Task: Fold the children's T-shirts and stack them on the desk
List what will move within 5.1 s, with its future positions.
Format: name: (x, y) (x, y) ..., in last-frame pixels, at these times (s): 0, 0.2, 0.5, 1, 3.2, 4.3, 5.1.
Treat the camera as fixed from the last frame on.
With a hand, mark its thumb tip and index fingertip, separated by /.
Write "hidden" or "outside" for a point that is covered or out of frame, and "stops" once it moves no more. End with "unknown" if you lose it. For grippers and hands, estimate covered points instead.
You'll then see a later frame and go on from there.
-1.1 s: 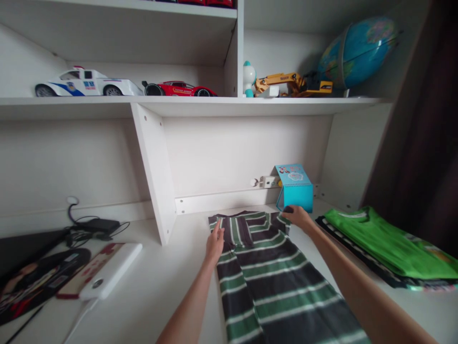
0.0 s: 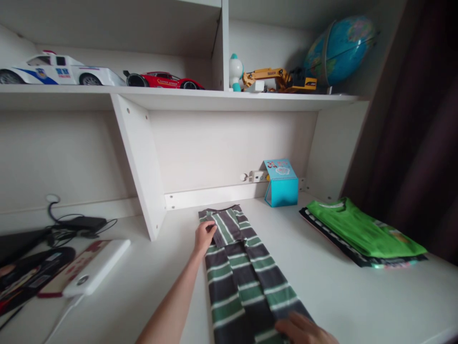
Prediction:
green and dark grey striped T-shirt: (245, 277) (242, 273) (243, 268) (233, 254) (265, 301) (244, 262) (243, 257)
left hand: (214, 226)/(216, 222) (213, 228)/(215, 224) (212, 230)/(215, 224) (217, 230)/(211, 222) (246, 327)/(249, 323) (217, 232)/(216, 231) (216, 226)/(215, 224)

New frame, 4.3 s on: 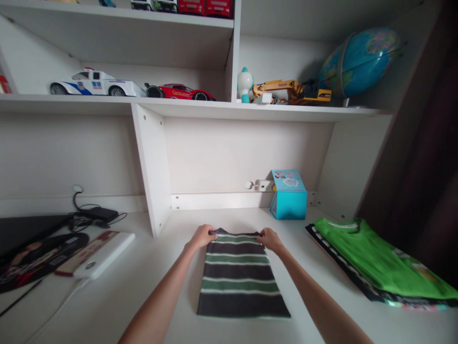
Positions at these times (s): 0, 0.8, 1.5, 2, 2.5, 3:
green and dark grey striped T-shirt: (240, 272) (239, 267) (253, 222) (258, 279) (237, 317) (238, 317)
left hand: (216, 237)/(215, 237) (216, 231)/(215, 229) (216, 218)/(220, 209) (235, 267)/(237, 266) (226, 252)/(227, 246) (210, 328)/(207, 298)
right hand: (257, 236)/(261, 236) (260, 231)/(262, 230) (288, 240)/(287, 233) (291, 293)/(279, 278) (274, 319)/(260, 294) (277, 313)/(275, 300)

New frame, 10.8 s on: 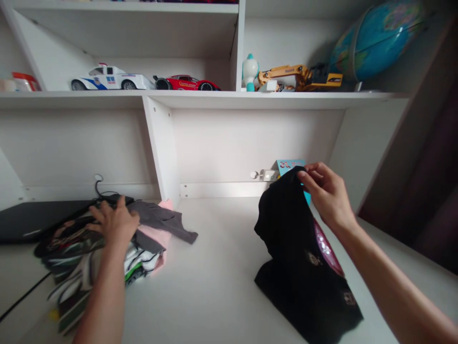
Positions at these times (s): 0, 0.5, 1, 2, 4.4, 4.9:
black T-shirt with pink print: (304, 258) (251, 242) (252, 258) (264, 266) hidden (312, 206)
left hand: (140, 210)/(130, 199) (236, 230)/(233, 217) (235, 252)/(227, 236) (252, 266)/(257, 251) unknown
right hand: (298, 172)/(303, 176) (303, 193)/(308, 187) (278, 273)/(273, 254) (302, 271)/(296, 267) unknown

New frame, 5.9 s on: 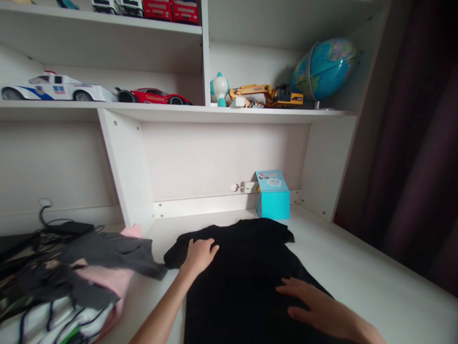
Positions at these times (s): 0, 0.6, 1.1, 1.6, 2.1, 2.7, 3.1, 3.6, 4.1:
black T-shirt with pink print: (247, 282) (247, 282) (223, 267) (232, 276) (229, 275) (243, 282) (246, 281) (246, 277) (242, 277)
left hand: (219, 249)/(216, 244) (200, 242)/(197, 234) (188, 242)/(189, 236) (207, 272)/(213, 262) (182, 228)/(182, 220) unknown

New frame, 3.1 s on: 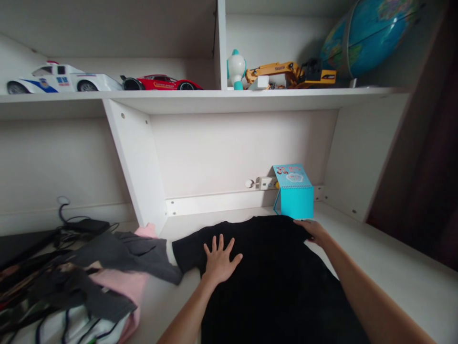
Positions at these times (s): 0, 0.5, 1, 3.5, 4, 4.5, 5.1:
black T-shirt with pink print: (268, 285) (268, 280) (267, 283) (298, 301) (299, 308) (299, 307) (282, 281)
right hand: (295, 221)/(298, 225) (307, 220)/(303, 210) (251, 292)/(252, 263) unknown

